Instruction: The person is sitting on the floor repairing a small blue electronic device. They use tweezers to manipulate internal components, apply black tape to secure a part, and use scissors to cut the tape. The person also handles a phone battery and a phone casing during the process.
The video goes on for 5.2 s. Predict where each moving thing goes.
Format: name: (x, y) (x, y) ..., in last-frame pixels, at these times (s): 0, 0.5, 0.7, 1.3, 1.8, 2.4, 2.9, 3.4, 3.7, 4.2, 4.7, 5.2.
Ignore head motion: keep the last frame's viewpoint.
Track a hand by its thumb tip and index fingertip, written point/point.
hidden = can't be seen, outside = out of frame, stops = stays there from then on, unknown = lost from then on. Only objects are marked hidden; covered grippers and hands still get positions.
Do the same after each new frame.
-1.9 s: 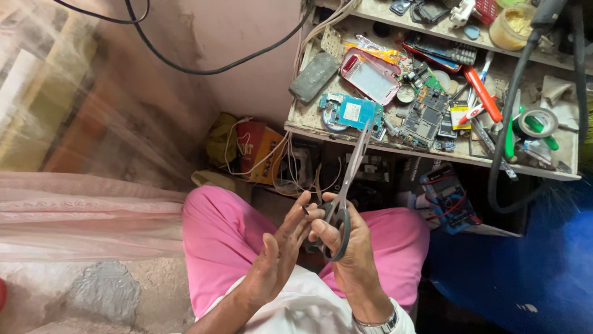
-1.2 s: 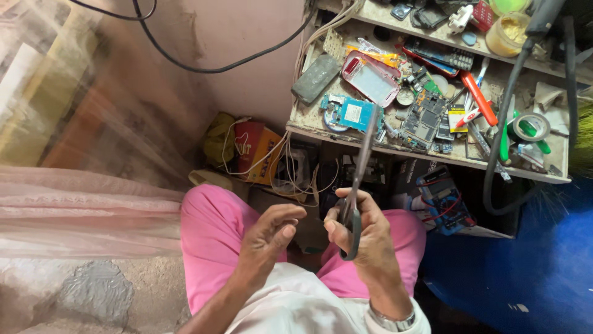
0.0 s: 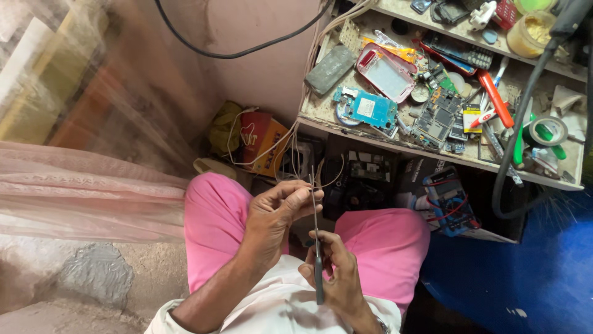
black-handled scissors: (317, 243) (319, 237) (338, 235) (472, 152) (490, 104) (487, 108) stops
small piece of black tape: (311, 189) (310, 190) (310, 190) (305, 207) (290, 218) (292, 221) (297, 224) (294, 227) (294, 225) (304, 227) (305, 216) (327, 190)
roll of black tape: (549, 131) (549, 131) (549, 131) (549, 131) (549, 131) (549, 131) (550, 130) (575, 94) (553, 100) stops
metal tweezers: hidden hidden hidden hidden hidden hidden hidden hidden hidden hidden (586, 107) (397, 195)
left hand: (301, 191)/(309, 189) (301, 190)/(308, 190) (294, 187)/(308, 189) (287, 200)/(304, 205) (275, 211)/(289, 214) (276, 216)/(290, 221) (284, 220)/(296, 226) (279, 223)/(291, 228) (280, 222)/(292, 227) (291, 223)/(301, 225) (292, 213)/(303, 215) (313, 189)/(327, 191)
right hand: (298, 268)/(311, 234) (301, 263)/(313, 238) (312, 256)/(332, 229) (446, 173)/(481, 167) (469, 122)/(493, 130) (565, 145)/(570, 143) (539, 149)/(551, 150) (568, 109)/(574, 102) (554, 112)/(560, 116) (522, 127)/(527, 127) (579, 127)/(575, 129) (392, 196)/(393, 185)

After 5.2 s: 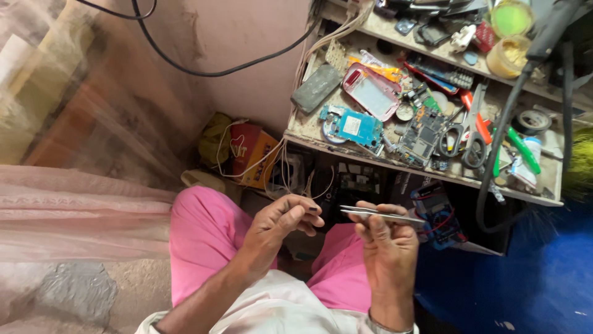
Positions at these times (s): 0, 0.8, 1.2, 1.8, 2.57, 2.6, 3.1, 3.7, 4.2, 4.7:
metal tweezers: (382, 215) (362, 221) (360, 222) (376, 147) (373, 141) (372, 141) (372, 139) (372, 139) (372, 138) (392, 148)
left hand: (299, 209)/(313, 211) (301, 215)/(314, 215) (302, 214)/(314, 213) (313, 149)/(309, 129) (322, 144)/(320, 118) (322, 144)/(320, 118) (322, 145)/(320, 119) (322, 143)/(320, 120) (320, 143)/(328, 122) (311, 150)/(329, 123)
right hand: (377, 217)/(378, 205) (356, 222)/(358, 212) (358, 223)/(359, 215) (362, 139)/(372, 139) (358, 133)/(372, 133) (358, 133)/(372, 133) (358, 131)/(371, 131) (358, 132)/(371, 131) (357, 131)/(369, 130) (378, 140)/(390, 139)

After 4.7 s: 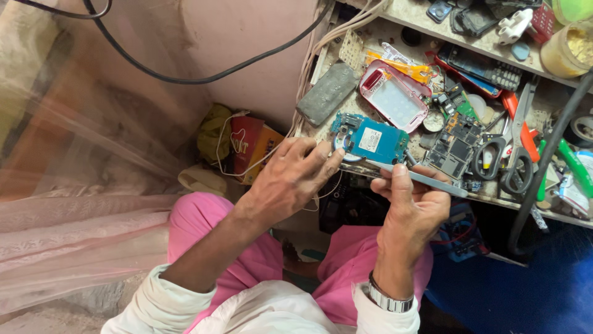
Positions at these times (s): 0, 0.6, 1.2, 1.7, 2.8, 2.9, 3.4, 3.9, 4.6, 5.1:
metal tweezers: (417, 177) (434, 190) (467, 204) (389, 147) (376, 252) (374, 252) (371, 257) (358, 311) (468, 241) (549, 190)
blue phone circuit board: (370, 139) (370, 139) (370, 139) (368, 143) (344, 221) (342, 222) (340, 228) (360, 232) (341, 219) (306, 228)
left hand: (320, 179)/(341, 150) (333, 173)/(339, 149) (332, 184)/(333, 152) (291, 233)/(288, 219) (314, 233)/(320, 230) (314, 234)/(319, 231) (311, 234)/(317, 234) (318, 239)/(324, 233) (333, 262)/(332, 250) (296, 247)/(301, 243)
right hand: (401, 168)/(414, 166) (419, 179)/(430, 174) (486, 183)/(445, 178) (374, 171)/(386, 135) (333, 266)/(354, 235) (331, 267)/(351, 235) (328, 273)/(353, 239) (396, 254)/(354, 246) (332, 259)/(351, 237) (543, 204)/(564, 182)

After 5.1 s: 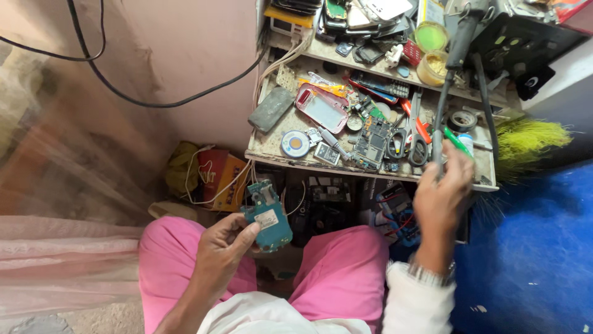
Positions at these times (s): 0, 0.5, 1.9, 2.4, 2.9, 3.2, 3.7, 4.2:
blue phone circuit board: (267, 219) (268, 223) (243, 217) (243, 213) (242, 217) (245, 221) stops
dark phone chassis: (372, 143) (372, 143) (369, 140) (375, 135) (319, 195) (293, 216) (288, 219) (286, 219)
left hand: (255, 226)/(260, 225) (256, 230)/(262, 223) (243, 227)/(269, 204) (242, 224)/(263, 205) (246, 228)/(260, 204) (253, 227)/(262, 209) (256, 229)/(266, 216) (255, 229)/(265, 215)
right hand: (436, 164)/(445, 145) (436, 138)/(436, 127) (376, 149)/(394, 143) (386, 149)/(388, 130) (325, 212)/(326, 192) (299, 234)/(298, 213) (295, 236)/(292, 216) (289, 239)/(290, 221)

